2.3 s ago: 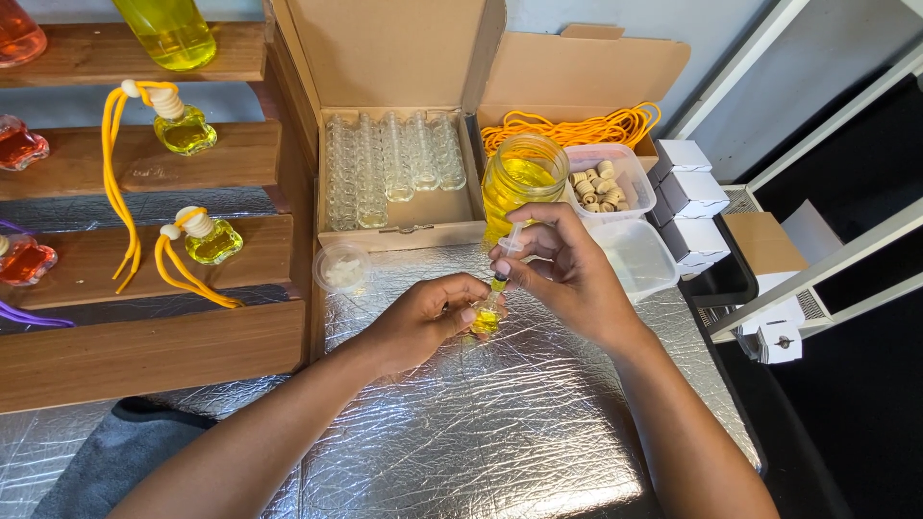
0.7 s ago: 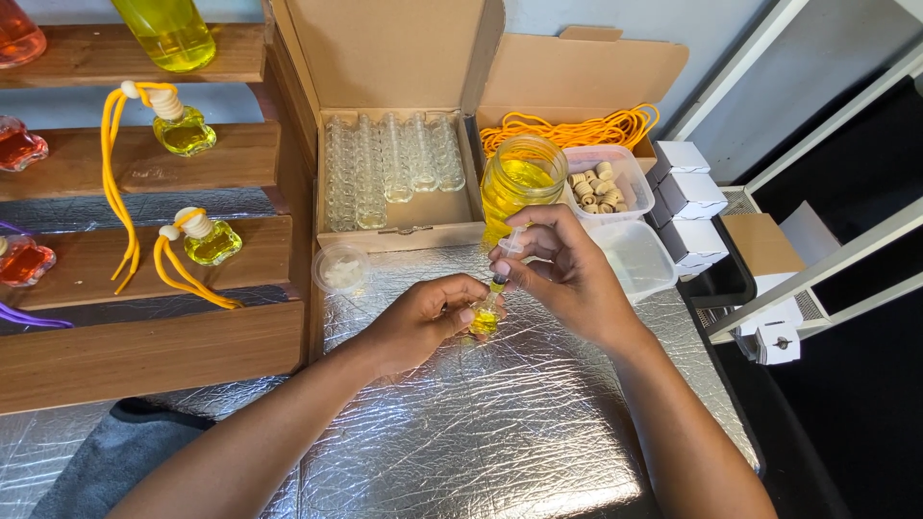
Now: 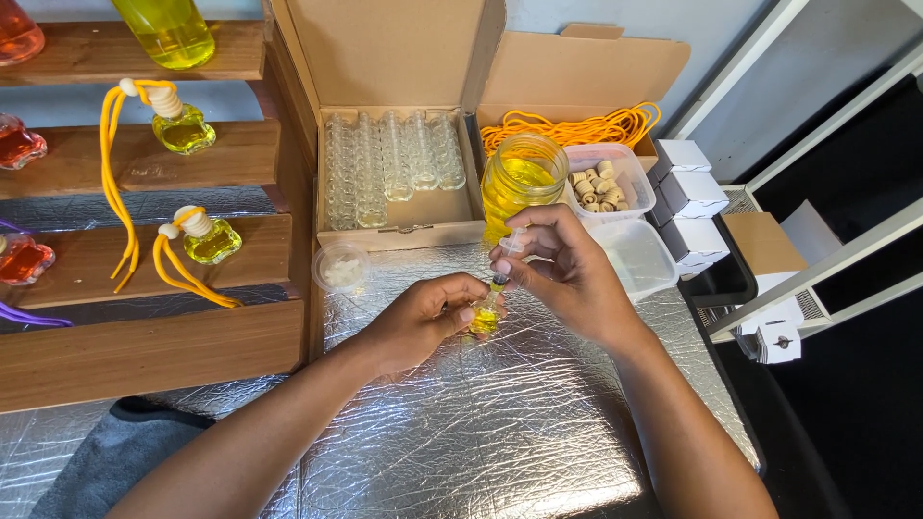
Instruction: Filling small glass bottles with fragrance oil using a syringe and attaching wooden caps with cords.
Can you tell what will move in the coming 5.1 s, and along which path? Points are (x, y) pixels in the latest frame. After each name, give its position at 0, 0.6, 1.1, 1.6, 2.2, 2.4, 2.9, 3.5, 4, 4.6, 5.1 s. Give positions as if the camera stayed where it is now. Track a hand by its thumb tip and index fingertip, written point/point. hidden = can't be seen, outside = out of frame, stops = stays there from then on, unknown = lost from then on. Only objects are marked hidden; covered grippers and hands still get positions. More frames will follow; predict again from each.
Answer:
clear plastic syringe: (505, 262) (504, 262) (504, 261) (504, 261) (503, 261) (505, 262) (504, 262) (504, 262) (503, 269) (569, 219) (578, 134)
right hand: (501, 266)/(507, 219) (502, 267)/(507, 223) (501, 269)/(506, 225) (500, 268)/(506, 225) (500, 268)/(505, 228) (498, 269)/(503, 229) (500, 269)/(503, 230) (501, 271)/(502, 233) (502, 267)/(501, 238) (558, 214)/(568, 179) (601, 147)/(586, 117)

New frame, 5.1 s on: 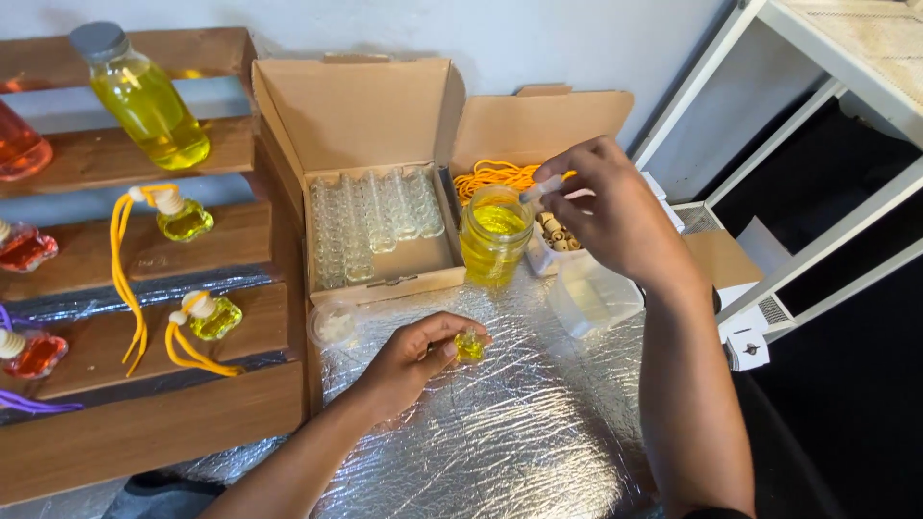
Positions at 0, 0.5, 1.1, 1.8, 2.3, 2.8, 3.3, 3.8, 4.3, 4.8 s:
clear plastic syringe: (537, 192) (521, 216) (519, 201) stops
right hand: (558, 202)/(542, 177) (537, 218)/(514, 212) (534, 199)/(528, 196) (533, 194)/(522, 195) (530, 195)/(520, 195) stops

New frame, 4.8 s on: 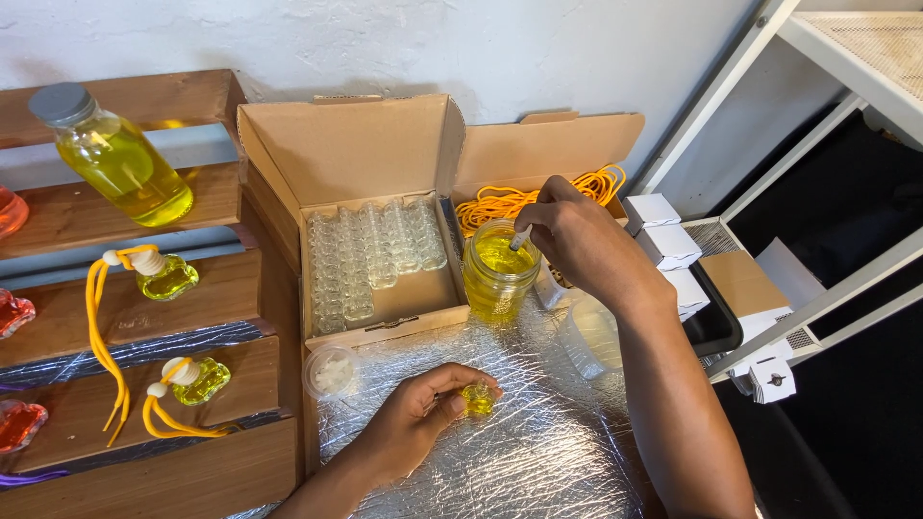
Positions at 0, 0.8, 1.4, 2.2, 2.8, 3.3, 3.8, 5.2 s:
clear plastic syringe: (522, 235) (523, 235) (522, 235) (522, 236) (525, 268) (532, 279) (545, 277) (547, 291)
right hand: (534, 233)/(519, 232) (534, 231)/(519, 235) (533, 231)/(518, 235) (538, 229)/(520, 240) (551, 271)/(548, 276) (542, 311)/(550, 305) (550, 308)/(559, 297) (563, 303)/(557, 293)

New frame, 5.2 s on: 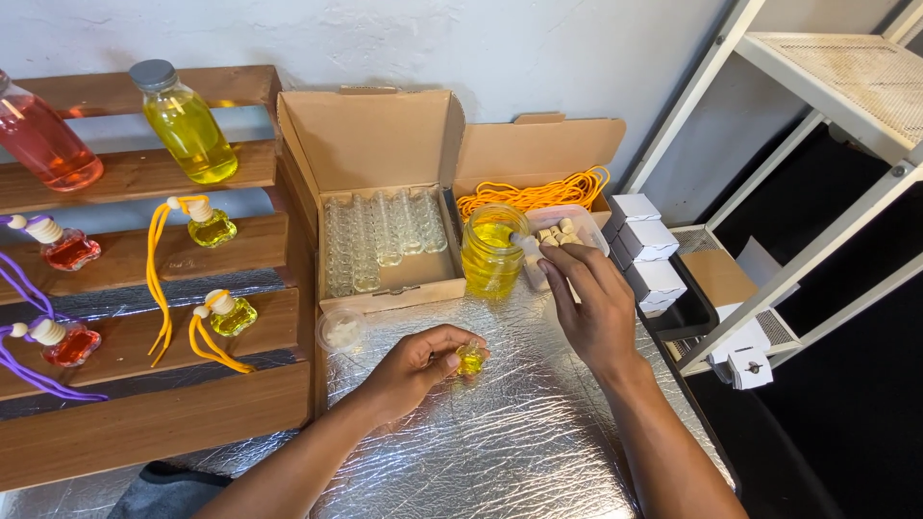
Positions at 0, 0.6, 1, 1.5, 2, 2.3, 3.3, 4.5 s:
clear plastic syringe: (531, 248) (535, 249) (531, 250) (535, 295) (501, 310) (495, 311) (483, 304) (483, 306)
right hand: (545, 260)/(538, 248) (543, 263)/(543, 252) (543, 260)/(541, 251) (559, 263)/(553, 252) (516, 279)/(510, 270) (515, 283)/(507, 271) (487, 308)/(493, 255) (484, 311)/(489, 260)

